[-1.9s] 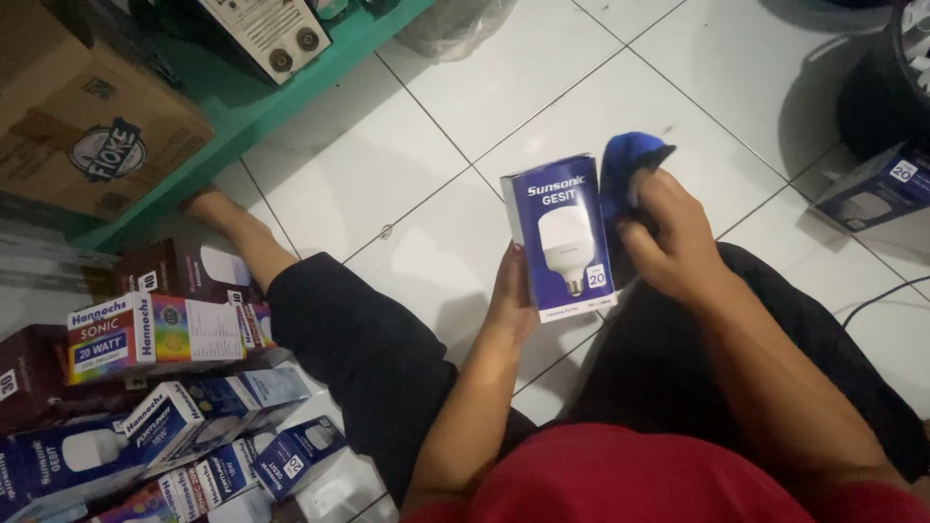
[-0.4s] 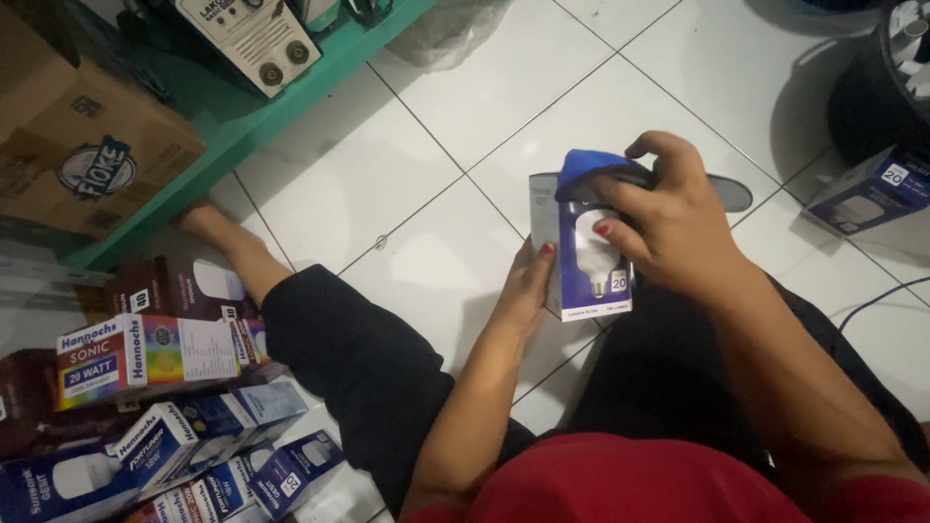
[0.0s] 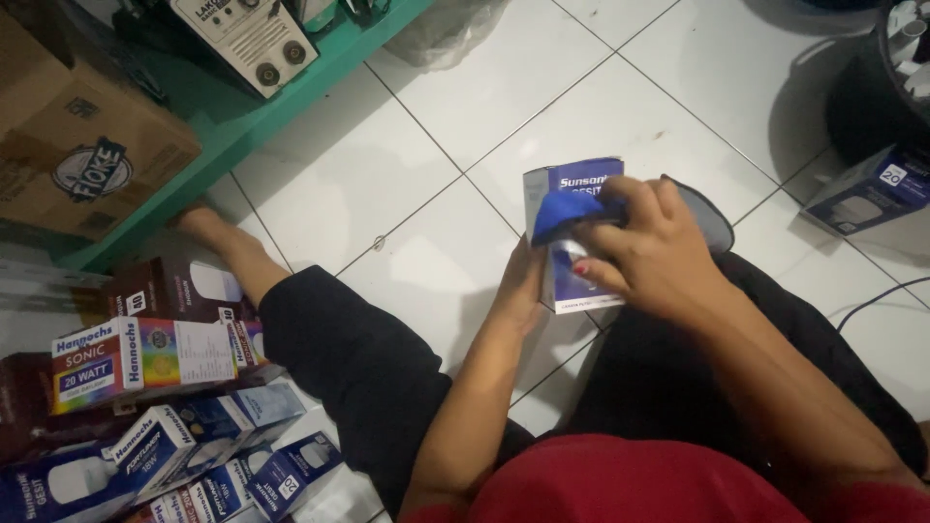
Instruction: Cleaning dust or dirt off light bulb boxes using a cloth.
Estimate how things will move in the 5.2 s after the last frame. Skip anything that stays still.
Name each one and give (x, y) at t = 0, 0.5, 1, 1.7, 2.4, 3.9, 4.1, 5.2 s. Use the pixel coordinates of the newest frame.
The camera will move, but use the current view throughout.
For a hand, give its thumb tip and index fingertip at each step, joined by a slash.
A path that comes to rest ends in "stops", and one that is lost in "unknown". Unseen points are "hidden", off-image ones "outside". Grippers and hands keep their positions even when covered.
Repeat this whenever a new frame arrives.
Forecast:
blue and white Sunsonic light bulb box: (573, 237) (550, 200) (546, 196) (591, 179) (573, 180) (578, 175) (582, 176) (613, 172)
blue and gray cleaning cloth: (610, 212) (595, 285) (616, 270) (665, 231) (665, 253) (607, 282) (645, 261) (605, 269)
left hand: (573, 215)/(576, 202) (507, 205)/(540, 189) (494, 196)/(553, 165) (550, 205)/(543, 173) (536, 196)/(522, 173) (551, 186)/(529, 164) (559, 185)/(535, 159) (600, 186)/(561, 157)
right hand: (570, 274)/(584, 235) (607, 282)/(605, 281) (676, 242)/(649, 236) (586, 261)/(672, 200) (629, 265)/(645, 242) (590, 329)/(594, 276) (615, 296)/(632, 245) (595, 314)/(593, 259)

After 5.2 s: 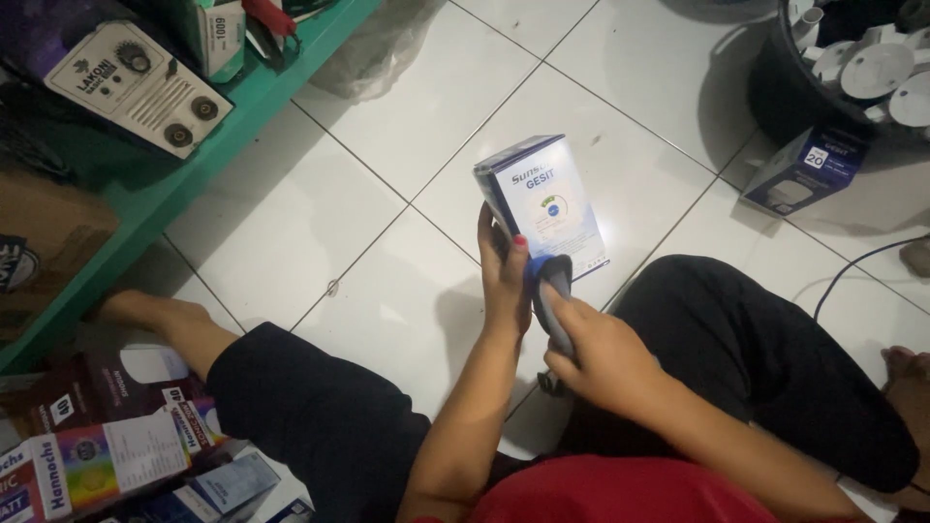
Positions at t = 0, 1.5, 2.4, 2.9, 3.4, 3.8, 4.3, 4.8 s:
blue and white Sunsonic light bulb box: (542, 209) (518, 214) (516, 229) (512, 240) (491, 229) (456, 206) (430, 177) (426, 179)
blue and gray cleaning cloth: (554, 302) (572, 286) (530, 283) (574, 214) (540, 184) (479, 158) (463, 244) (536, 272)
left hand: (529, 231)/(491, 195) (495, 228)/(475, 198) (507, 242)/(471, 203) (484, 254)/(466, 206) (476, 238)/(457, 189) (439, 206)/(421, 167) (404, 197)/(401, 163) (379, 203)/(383, 165)
right hand: (551, 349)/(541, 293) (561, 332)/(555, 269) (518, 320)/(515, 284) (563, 262)/(555, 200) (517, 233)/(529, 181) (466, 205)/(471, 152) (448, 269)/(438, 236) (554, 268)/(525, 233)

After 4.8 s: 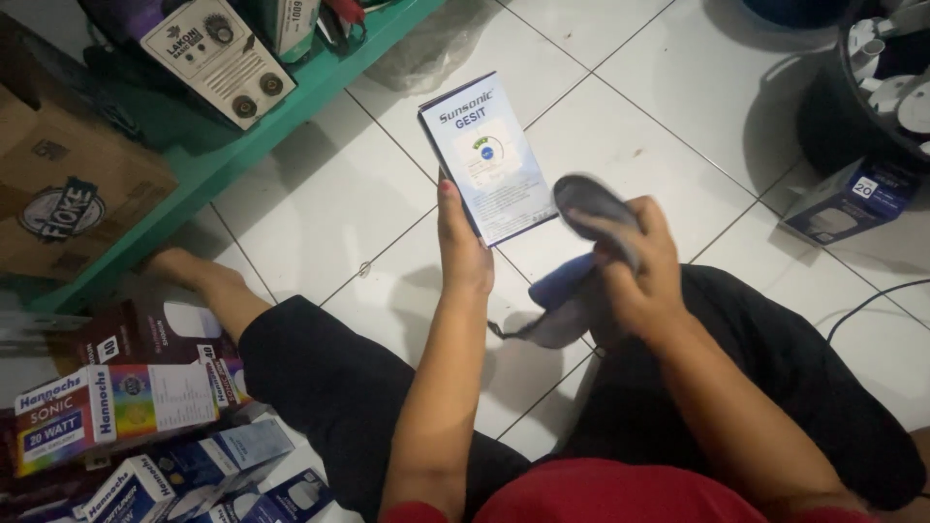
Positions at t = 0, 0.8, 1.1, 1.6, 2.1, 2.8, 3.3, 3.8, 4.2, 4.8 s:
blue and white Sunsonic light bulb box: (488, 160) (510, 175) (525, 188) (526, 189) (523, 183) (521, 178) (523, 180) (519, 180) (519, 179) (523, 189)
blue and gray cleaning cloth: (584, 261) (560, 272) (615, 228) (582, 230) (581, 247) (574, 206) (557, 246) (575, 239) (552, 233) (553, 263)
left hand: (444, 176)/(447, 144) (476, 160)/(490, 158) (482, 164)/(527, 183) (490, 165)/(532, 186) (484, 163)/(521, 182) (491, 160)/(526, 179) (489, 156)/(531, 175) (486, 157)/(514, 173) (489, 160)/(534, 177) (488, 166)/(533, 184)
right hand: (602, 260)/(578, 222) (565, 295)/(551, 272) (604, 247)/(603, 212) (569, 252)/(568, 222) (566, 267)/(560, 237) (537, 238)/(543, 191) (526, 280)/(528, 252) (560, 263)/(558, 224) (522, 261)/(530, 238) (536, 283)/(525, 257)

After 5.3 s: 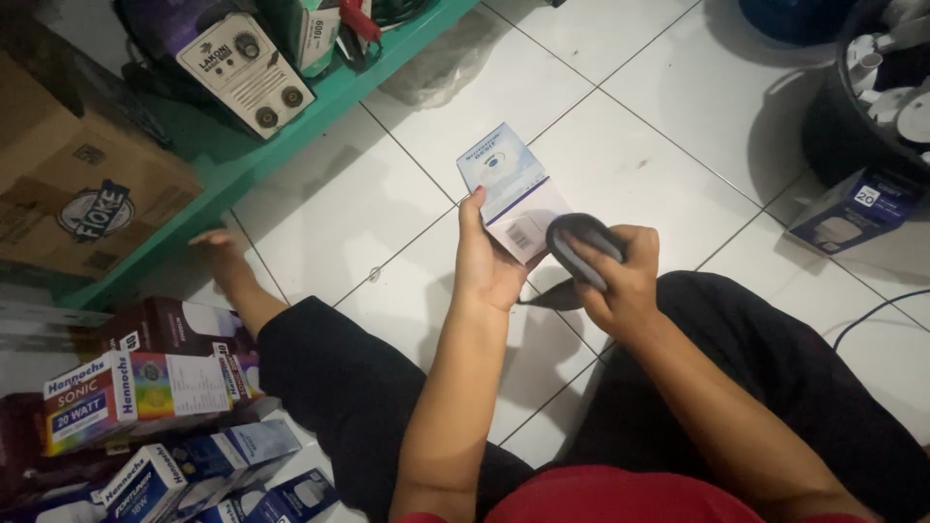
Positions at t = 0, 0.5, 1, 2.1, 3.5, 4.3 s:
blue and white Sunsonic light bulb box: (514, 190) (523, 182) (518, 183) (537, 223) (518, 221) (519, 234)
blue and gray cleaning cloth: (581, 254) (556, 241) (577, 260) (611, 249) (566, 254) (586, 286)
left hand: (482, 177)/(518, 187) (497, 180)/(546, 193) (485, 164)/(522, 170) (535, 258)/(510, 223) (530, 254)/(530, 250) (532, 258)/(494, 220)
right hand: (578, 273)/(568, 238) (533, 271)/(538, 238) (562, 281)/(563, 260) (600, 262)/(600, 210) (558, 286)/(558, 240) (601, 286)/(587, 259)

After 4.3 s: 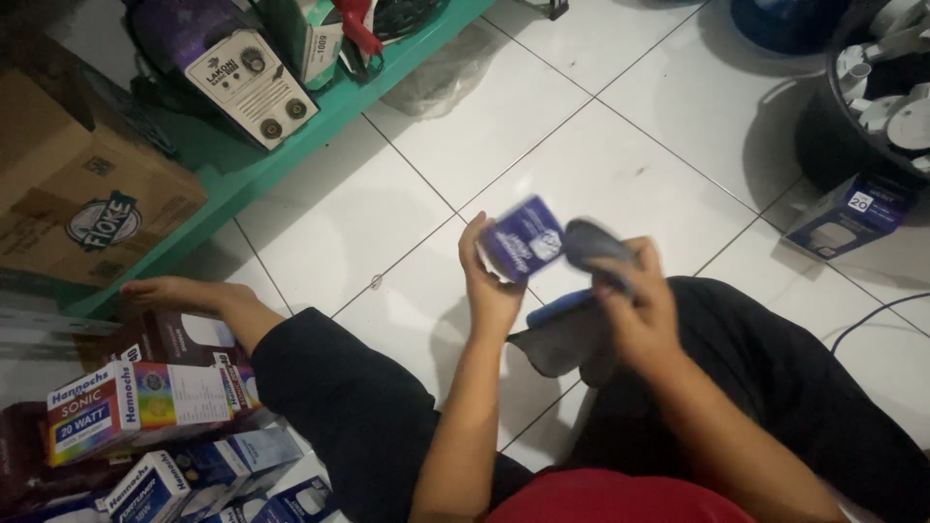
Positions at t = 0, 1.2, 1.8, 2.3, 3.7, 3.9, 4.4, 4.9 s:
blue and white Sunsonic light bulb box: (520, 240) (520, 235) (538, 229) (523, 241) (540, 282) (521, 296) (166, 413) (122, 471)
blue and gray cleaning cloth: (586, 291) (606, 247) (605, 268) (597, 275) (583, 292) (584, 299) (591, 324) (586, 329)
left hand: (533, 264)/(495, 226) (532, 271)/(513, 244) (520, 266)/(513, 244) (499, 239)/(531, 227) (551, 295)/(537, 260) (536, 324)/(511, 279) (218, 389)/(126, 481) (159, 442)/outside
right hand: (601, 291)/(586, 264) (591, 259)/(593, 218) (556, 296)/(605, 232) (549, 310)/(588, 268) (589, 245)/(562, 235) (601, 236)/(580, 231) (609, 262)/(594, 270) (607, 262)/(596, 276)

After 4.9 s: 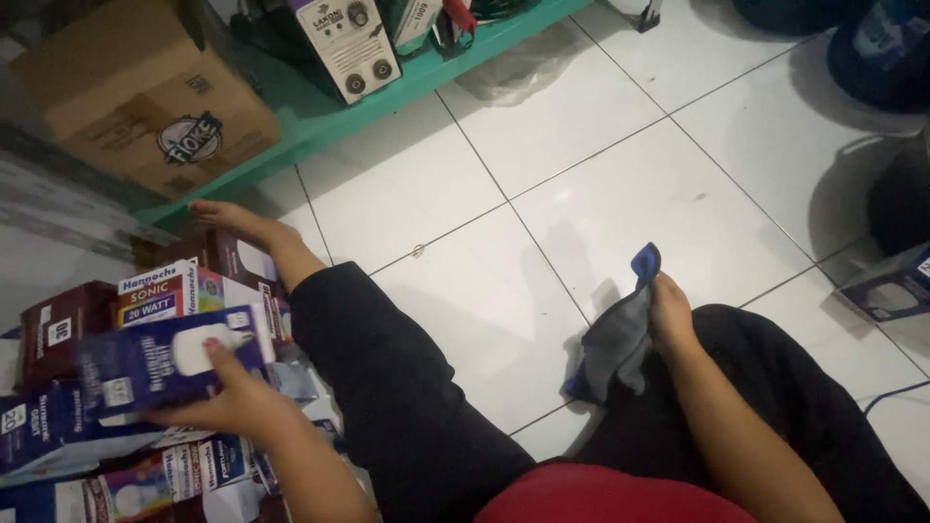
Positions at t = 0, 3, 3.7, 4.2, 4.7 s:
blue and gray cleaning cloth: (618, 334) (797, 318) (801, 311) (785, 295) (663, 282)
blue and white Sunsonic light bulb box: (894, 288) (907, 276) (914, 274) (861, 241) (665, 200)
left hand: (210, 342)/(138, 415) (274, 433)/(245, 430) (223, 247)/(200, 248) (193, 196)/(175, 199) (301, 235)/(277, 213)
right hand: (653, 273)/(639, 285) (877, 270)/outside (885, 264)/outside (836, 234)/(889, 257) (644, 231)/(700, 203)

